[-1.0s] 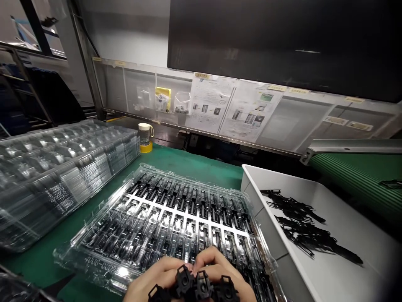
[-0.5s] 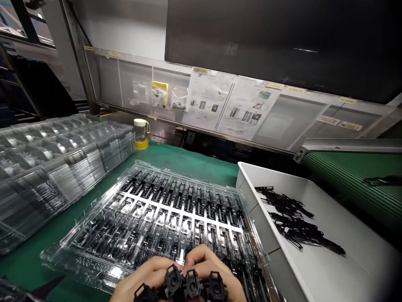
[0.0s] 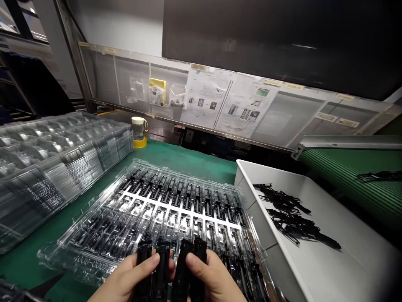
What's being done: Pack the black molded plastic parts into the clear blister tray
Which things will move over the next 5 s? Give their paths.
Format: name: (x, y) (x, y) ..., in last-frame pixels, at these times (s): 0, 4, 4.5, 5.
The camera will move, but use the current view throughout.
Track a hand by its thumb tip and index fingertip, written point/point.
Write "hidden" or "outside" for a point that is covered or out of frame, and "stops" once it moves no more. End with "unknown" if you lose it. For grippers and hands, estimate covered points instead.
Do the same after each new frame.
bunch of black plastic parts: (172, 270) hidden hidden (87, 229)

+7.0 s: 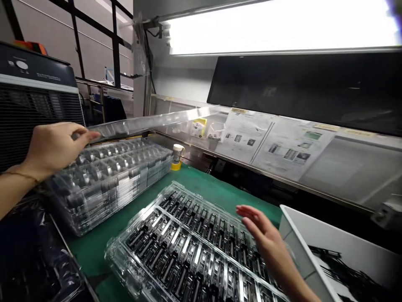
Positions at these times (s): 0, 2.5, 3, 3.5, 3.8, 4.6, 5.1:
clear blister tray: (148, 124) (197, 235) stops
bunch of black plastic parts: hidden outside outside (381, 293) (269, 263) (256, 265) (260, 264)
right hand: (245, 217)/(240, 206) outside outside outside/(374, 301) (278, 294)/(271, 280) (254, 269)/(250, 268) (284, 237)/(273, 233)

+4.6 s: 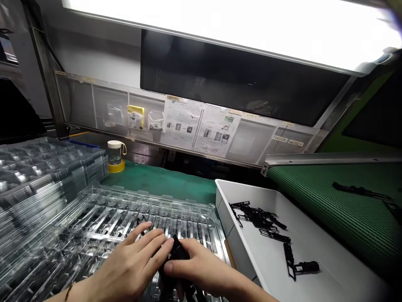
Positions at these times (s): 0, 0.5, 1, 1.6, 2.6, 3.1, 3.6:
bunch of black plastic parts: (173, 262) (176, 258) (153, 273) (141, 277) (181, 265) (181, 275) (173, 234)
left hand: (151, 259)/(175, 243) (168, 251)/(164, 264) (152, 249)/(149, 244) (142, 263)/(142, 261) unknown
right hand: (171, 267)/(169, 267) (196, 220)/(189, 219) outside/(151, 280) (179, 270)/(174, 277) (193, 255)/(183, 253) (182, 276)/(184, 270) (194, 229)/(189, 223)

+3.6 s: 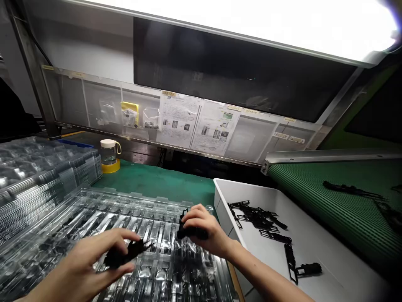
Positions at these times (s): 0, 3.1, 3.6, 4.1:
bunch of black plastic parts: (166, 240) (183, 234) stops
bunch of black plastic parts: hidden (155, 273) (140, 283) (127, 248)
right hand: (189, 234)/(184, 229) outside/(146, 261) (158, 295)/(141, 272) (172, 240)/(162, 238)

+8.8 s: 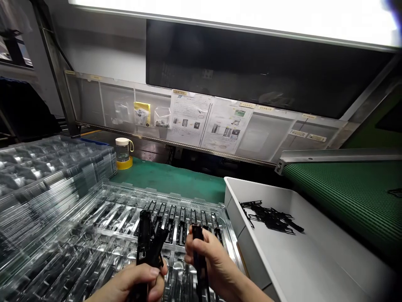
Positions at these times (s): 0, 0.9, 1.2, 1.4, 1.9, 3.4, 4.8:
bunch of black plastic parts: (165, 254) (171, 268) (174, 265) (174, 264) (174, 270) (158, 276) (112, 216)
left hand: (161, 265)/(166, 271) (167, 260)/(173, 283) (157, 244)/(163, 240) (144, 232)/(160, 231) (172, 281)/(173, 264) unknown
right hand: (192, 240)/(193, 238) (171, 274)/(171, 263) (173, 275)/(166, 260) (184, 253)/(175, 245) (186, 257)/(175, 237) (162, 269)/(158, 273) (112, 241)/(114, 215)

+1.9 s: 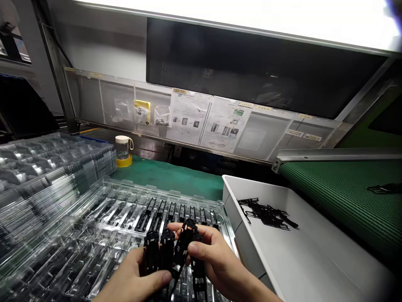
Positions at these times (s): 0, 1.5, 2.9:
bunch of black plastic parts: (175, 258) (160, 263) (114, 210)
right hand: (187, 246)/(176, 228) (164, 256)/(160, 261) (115, 234)/(116, 210)

